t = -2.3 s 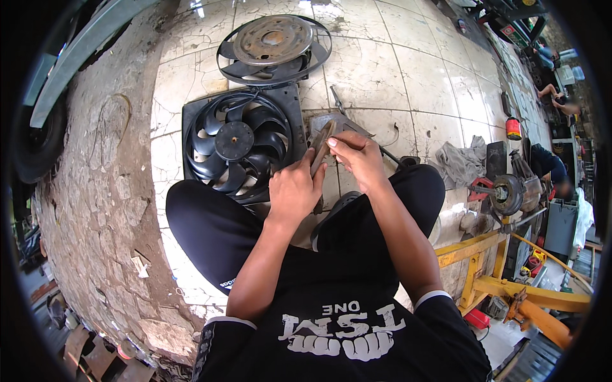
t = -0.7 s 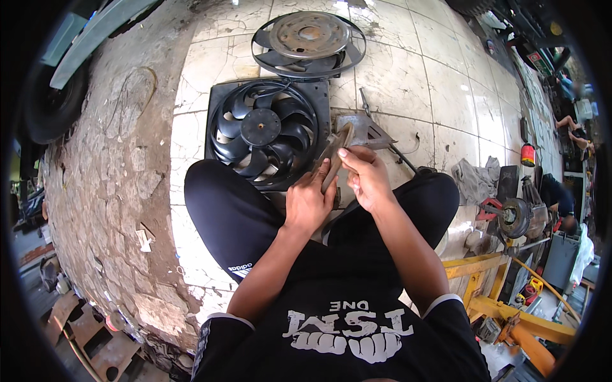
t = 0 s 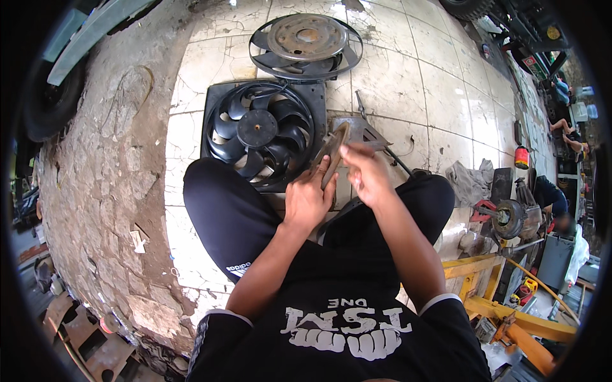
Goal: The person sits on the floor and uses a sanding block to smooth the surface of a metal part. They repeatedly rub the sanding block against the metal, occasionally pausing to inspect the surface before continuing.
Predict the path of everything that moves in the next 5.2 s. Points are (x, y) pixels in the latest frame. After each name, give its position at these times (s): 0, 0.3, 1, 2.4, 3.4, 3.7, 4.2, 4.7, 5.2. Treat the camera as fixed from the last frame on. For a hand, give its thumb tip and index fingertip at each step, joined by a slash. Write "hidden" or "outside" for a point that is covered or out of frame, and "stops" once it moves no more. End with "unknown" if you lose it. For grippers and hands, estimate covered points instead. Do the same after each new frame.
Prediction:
brown sandpaper sanding block: (356, 150) (360, 152) (367, 147) (360, 141) (357, 145) (355, 149) (353, 138) (351, 140) (345, 166)
left hand: (336, 176)/(329, 156) (337, 179)/(331, 157) (341, 184)/(335, 163) (333, 179)/(328, 160) (324, 180)/(319, 162) (329, 184)/(323, 164) (323, 180)/(317, 160) (328, 173)/(318, 155) (328, 170)/(321, 153)
right hand: (346, 144)/(347, 146) (347, 144)/(349, 145) (355, 146)/(356, 147) (347, 143)/(350, 144) (350, 139)/(349, 143) (345, 139)/(348, 143) (343, 136)/(345, 138) (342, 138)/(342, 131) (341, 158)/(336, 146)

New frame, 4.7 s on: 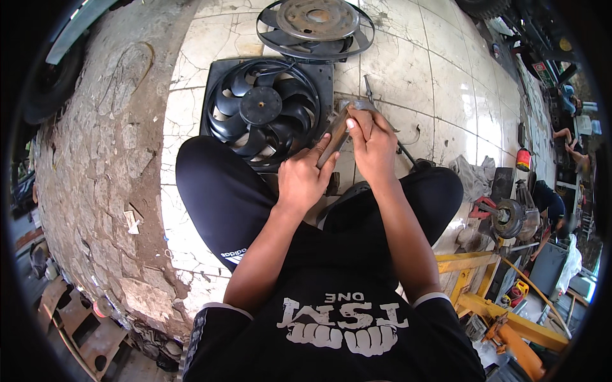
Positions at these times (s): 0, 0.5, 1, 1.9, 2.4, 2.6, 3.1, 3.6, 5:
brown sandpaper sanding block: (362, 122) (355, 149) (354, 150) (368, 119) (371, 133) (364, 134) (366, 120) (365, 131) (367, 129)
right hand: (353, 120)/(354, 112) (352, 140)/(346, 127) (351, 137)/(345, 122) (358, 128)/(352, 113) (361, 131)/(357, 123) (358, 129)/(354, 122) (357, 125)/(351, 116) (355, 135)/(351, 124) (356, 134)/(351, 123)

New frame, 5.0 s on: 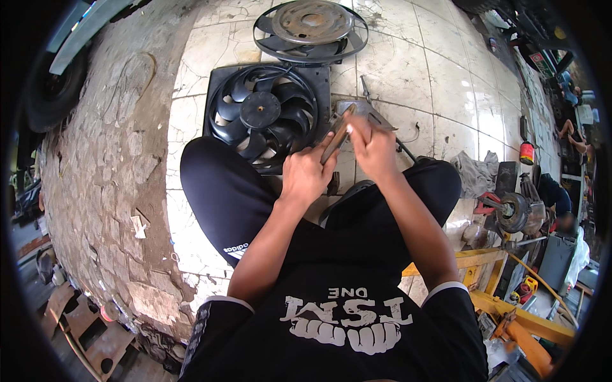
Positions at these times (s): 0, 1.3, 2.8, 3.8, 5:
brown sandpaper sanding block: (360, 126) (345, 159) (347, 155) (374, 126) (356, 138)
right hand: (350, 132)/(344, 121) (340, 150)/(332, 138) (343, 148)/(338, 132) (362, 121)/(358, 115) (347, 137)/(339, 128)

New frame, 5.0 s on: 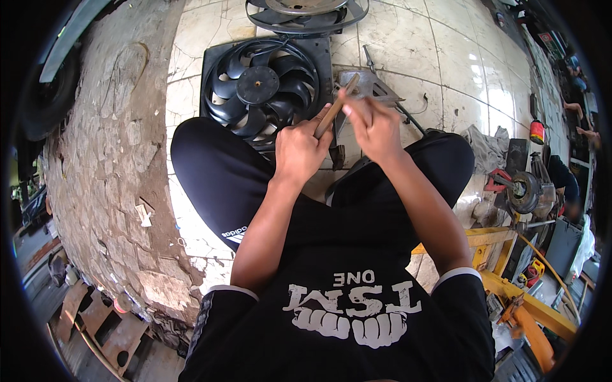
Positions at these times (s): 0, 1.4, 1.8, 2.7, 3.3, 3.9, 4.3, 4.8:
rusty round metal plate: (335, 107) (340, 113) (341, 110) (340, 117) (337, 112) (333, 119) (341, 114) (341, 110)
brown sandpaper sanding block: (360, 108) (366, 116) (370, 105) (375, 95) (375, 82) (372, 89) (375, 100) (359, 127)
right hand: (350, 108)/(341, 98) (354, 107)/(355, 103) (358, 103)/(358, 97) (363, 93)/(363, 89) (364, 85)/(363, 81) (362, 86)/(364, 85) (360, 97)/(359, 92) (347, 119)/(347, 113)

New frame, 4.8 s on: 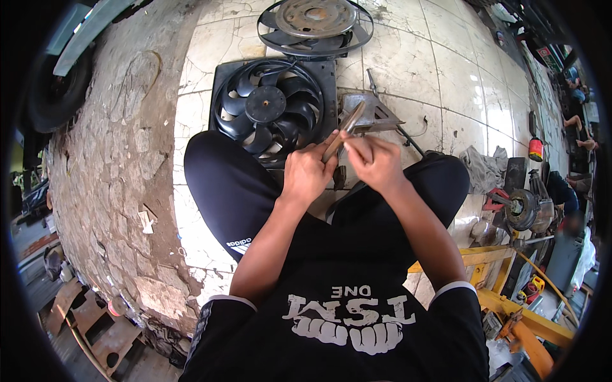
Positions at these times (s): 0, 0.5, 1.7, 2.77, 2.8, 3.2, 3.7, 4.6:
brown sandpaper sanding block: (360, 146) (353, 151) (368, 133) (369, 128) (369, 123) (349, 143) (394, 107) (367, 110)
right hand: (349, 139)/(349, 133) (351, 139)/(344, 125) (356, 133)/(354, 126) (358, 126)/(358, 121) (356, 128)/(355, 122) (350, 134)/(346, 125) (397, 103)/(391, 100) (356, 110)/(354, 107)

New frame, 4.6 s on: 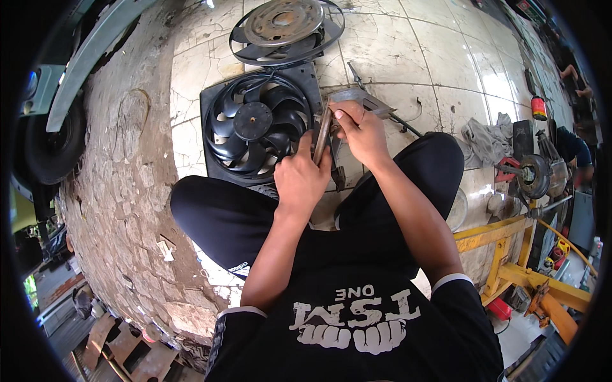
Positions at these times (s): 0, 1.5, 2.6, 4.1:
brown sandpaper sanding block: (347, 111) (348, 104) (348, 107) (339, 126)
left hand: (325, 153)/(312, 138) (333, 154)/(330, 130) (331, 156)/(330, 138) (329, 152)/(315, 119)
right hand: (336, 113)/(333, 110) (337, 109)/(340, 110) (335, 112)/(337, 113) (328, 129)/(326, 121)

